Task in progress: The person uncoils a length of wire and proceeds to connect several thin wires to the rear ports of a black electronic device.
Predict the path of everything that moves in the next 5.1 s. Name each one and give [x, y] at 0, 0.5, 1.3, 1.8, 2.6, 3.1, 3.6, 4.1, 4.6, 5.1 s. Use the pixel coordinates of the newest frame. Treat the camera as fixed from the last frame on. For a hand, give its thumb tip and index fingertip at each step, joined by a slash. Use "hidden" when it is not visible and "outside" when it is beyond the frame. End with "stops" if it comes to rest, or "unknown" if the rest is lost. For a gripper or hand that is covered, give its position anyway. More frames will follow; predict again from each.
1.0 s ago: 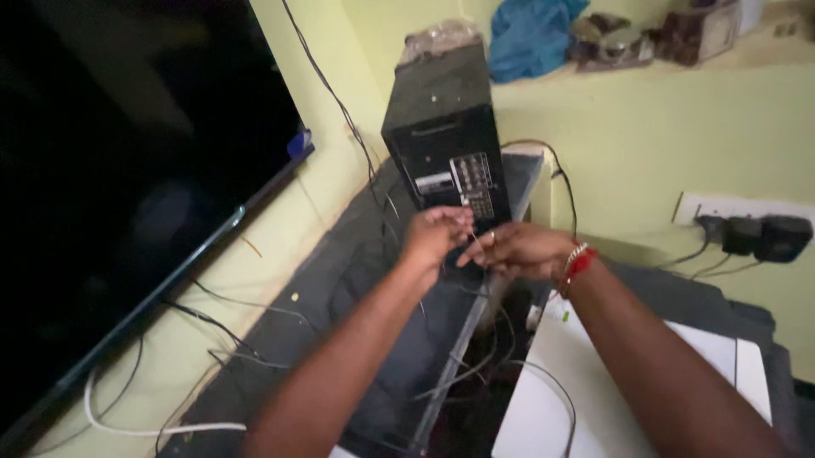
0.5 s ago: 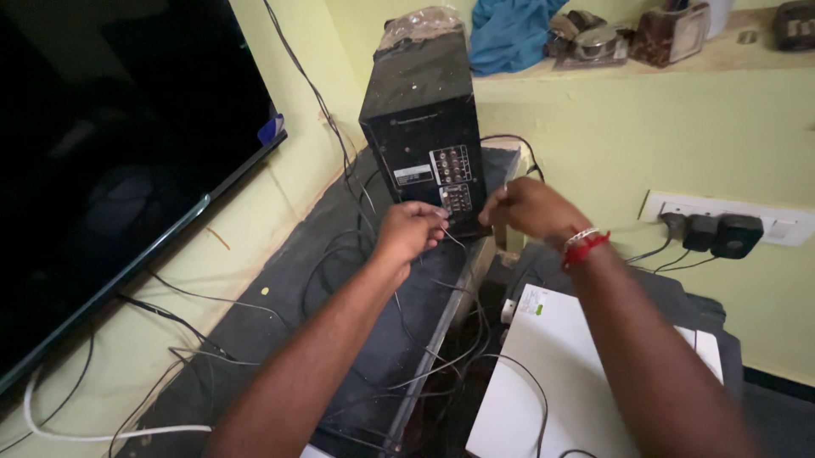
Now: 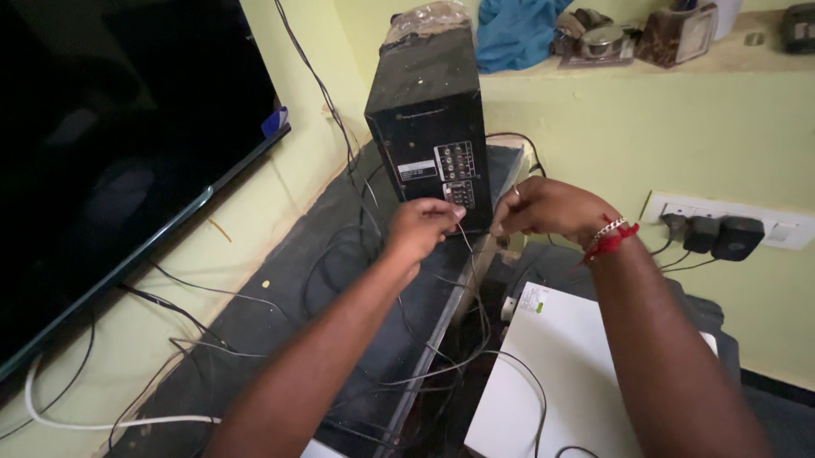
thin black wire: [463, 224] [469, 215] [463, 206] [466, 203] [448, 210] [449, 233] [422, 221] [419, 222] [428, 220] [471, 240]
left hand: [462, 211]/[460, 213] [466, 207]/[465, 211] [456, 200]/[457, 208] [455, 208]/[460, 207] [428, 230]/[421, 223] [433, 258]/[430, 251] [406, 219]/[399, 211] [391, 225]/[385, 215] [383, 205]/[374, 198] [371, 180]/[346, 161]
right hand: [504, 231]/[498, 231] [472, 219]/[468, 211] [471, 204]/[468, 208] [479, 202]/[478, 205] [478, 194]/[478, 194] [465, 205]/[474, 203] [437, 255]/[442, 256] [442, 246]/[453, 246] [475, 255]/[471, 259] [473, 217]/[475, 227]

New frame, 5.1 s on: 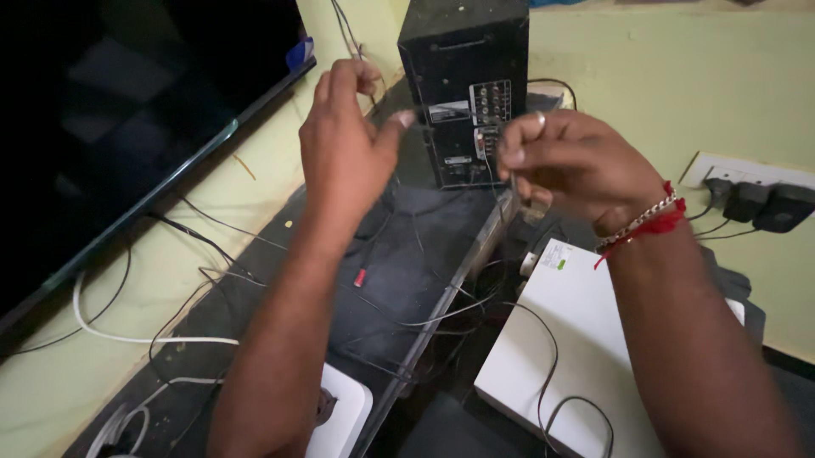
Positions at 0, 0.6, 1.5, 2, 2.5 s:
thin black wire: [507, 184] [518, 150] [523, 161] [518, 131] [506, 131]
left hand: [407, 114]/[382, 91] [515, 226]/[528, 210] [476, 164]/[475, 148] [467, 151]/[468, 139] [461, 147]/[461, 134]
right hand: [511, 160]/[512, 172] [521, 117]/[514, 131] [566, 146]/[564, 132] [569, 120]/[566, 116] [543, 134]/[559, 122]

